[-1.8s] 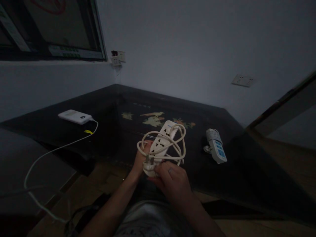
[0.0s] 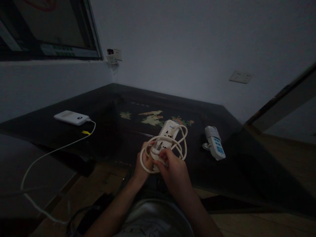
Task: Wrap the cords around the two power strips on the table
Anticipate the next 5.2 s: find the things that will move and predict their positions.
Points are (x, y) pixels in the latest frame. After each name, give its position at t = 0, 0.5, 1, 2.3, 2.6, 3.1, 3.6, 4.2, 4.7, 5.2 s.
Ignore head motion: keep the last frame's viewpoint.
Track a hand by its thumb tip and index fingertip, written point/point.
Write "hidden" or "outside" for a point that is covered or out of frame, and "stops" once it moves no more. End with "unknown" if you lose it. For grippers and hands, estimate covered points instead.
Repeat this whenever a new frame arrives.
cream power strip with cord: (164, 142) (166, 140) (167, 142) (153, 140) (149, 144) (150, 140) (137, 130) (128, 118) stops
left hand: (157, 151)/(155, 143) (161, 155)/(158, 145) (161, 152)/(159, 147) (151, 160)/(150, 141) (148, 162)/(147, 138) (149, 151)/(143, 135) (136, 138)/(134, 129) (126, 121)/(129, 120) (129, 119)/(130, 118) (125, 114)/(124, 113)
right hand: (158, 161)/(159, 159) (160, 156)/(160, 155) (162, 153)/(158, 154) (154, 139)/(154, 131) (151, 135)/(152, 127) (152, 137)/(151, 129) (158, 147)/(154, 138) (168, 152)/(164, 150) (168, 153)/(164, 152) (167, 154)/(163, 153)

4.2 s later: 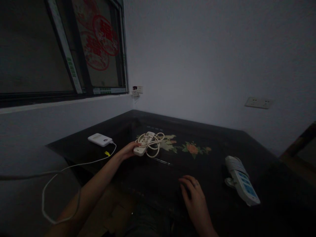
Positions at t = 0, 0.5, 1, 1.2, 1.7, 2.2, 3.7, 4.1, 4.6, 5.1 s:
white power strip with blue sockets: (241, 180) (241, 180) (241, 180) (241, 180) (240, 174) (237, 175) (186, 143) (187, 144) (186, 144) (191, 150)
left hand: (143, 145)/(145, 144) (145, 143)/(146, 142) (141, 138)/(140, 137) (141, 138)/(138, 133) (158, 138)/(158, 135) (198, 170)/(202, 172) (187, 150)/(188, 148) (188, 151)/(188, 149) (187, 152)/(187, 149) (191, 156)/(190, 156)
right hand: (183, 185)/(179, 181) (183, 186)/(178, 183) (182, 186)/(178, 184) (183, 186)/(178, 185) (242, 171)/(241, 165) (232, 172)/(238, 163) (187, 166)/(187, 156) (186, 162)/(187, 156) (198, 157)/(198, 148) (210, 152)/(212, 146)

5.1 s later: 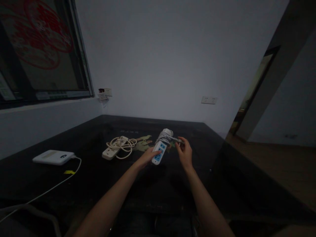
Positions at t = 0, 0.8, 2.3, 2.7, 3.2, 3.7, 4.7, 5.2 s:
white power strip with blue sockets: (162, 145) (162, 143) (153, 140) (163, 151) (164, 146) (154, 143) (166, 149) (160, 146)
left hand: (162, 151)/(163, 151) (160, 149)/(160, 146) (154, 145)/(153, 143) (161, 154)/(161, 155) (160, 149)/(162, 148) (154, 145)/(154, 145) (161, 151)/(164, 152) (157, 147)/(158, 149)
right hand: (177, 144)/(178, 138) (180, 148)/(180, 144) (186, 141)/(185, 140) (200, 138)/(200, 139) (192, 139)/(192, 142) (206, 137)/(201, 138) (181, 143)/(181, 143) (186, 140)/(183, 141)

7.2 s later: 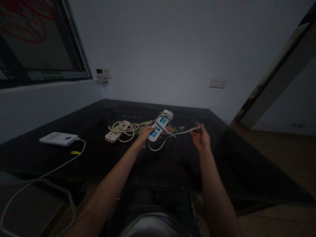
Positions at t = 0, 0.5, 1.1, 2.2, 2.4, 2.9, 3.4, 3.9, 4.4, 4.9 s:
white power strip with blue sockets: (160, 125) (162, 130) (162, 132) (176, 145) (171, 131) (160, 122) (156, 120) (158, 124) (158, 119) (167, 123)
left hand: (157, 128)/(159, 128) (159, 132)/(160, 134) (160, 135)/(160, 135) (168, 147)/(173, 146) (163, 135)/(168, 133) (157, 126)/(159, 124) (153, 124)/(154, 122) (156, 127)/(157, 126) (155, 126)/(154, 120) (161, 131)/(161, 125)
right hand: (201, 123)/(197, 125) (220, 119)/(213, 119) (225, 105)/(215, 108) (198, 100)/(196, 103) (196, 111)/(194, 112) (186, 128)/(184, 129) (190, 131)/(185, 131) (191, 128)/(187, 128) (194, 126)/(191, 126) (175, 134)/(174, 131)

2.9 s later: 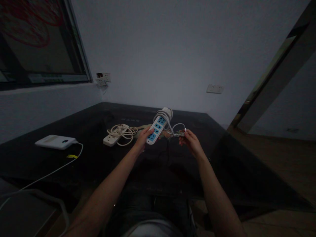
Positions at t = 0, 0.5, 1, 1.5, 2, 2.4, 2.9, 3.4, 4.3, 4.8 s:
white power strip with blue sockets: (159, 126) (155, 124) (157, 128) (156, 123) (165, 127) (159, 130) (166, 141) (166, 139) (166, 142) (165, 152)
left hand: (155, 129)/(158, 128) (152, 128)/(153, 126) (155, 131)/(156, 130) (154, 130)/(153, 124) (160, 135)/(160, 128) (156, 134)/(156, 130) (160, 146)/(161, 140) (160, 144)/(161, 138) (160, 145)/(161, 140) (160, 152)/(162, 152)
right hand: (184, 132)/(182, 133) (188, 135)/(183, 135) (189, 133)/(185, 132) (191, 130)/(189, 130) (173, 138)/(172, 135) (182, 135)/(178, 135) (201, 127)/(197, 128) (210, 128)/(208, 126) (219, 129)/(217, 126) (216, 129)/(214, 127)

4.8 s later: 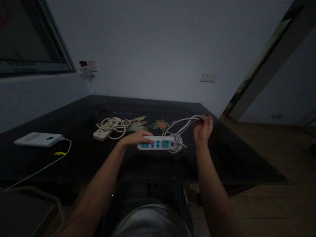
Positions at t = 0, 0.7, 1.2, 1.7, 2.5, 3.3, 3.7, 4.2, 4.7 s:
white power strip with blue sockets: (159, 143) (164, 141) (161, 125) (157, 124) (154, 124) (163, 142) (152, 116) (151, 121) (154, 127)
left hand: (153, 143)/(155, 143) (155, 141)/(159, 141) (152, 128)/(154, 127) (152, 127)/(152, 126) (149, 131)/(149, 124) (150, 141)/(157, 138) (146, 120)/(149, 118) (149, 123)/(149, 124) (151, 128)/(154, 129)
right hand: (208, 117)/(206, 115) (189, 118)/(188, 116) (179, 121)/(177, 119) (178, 122)/(176, 120) (212, 111)/(208, 111) (194, 100)/(192, 98) (179, 117)/(177, 115) (185, 118)/(182, 120) (182, 125)/(183, 130)

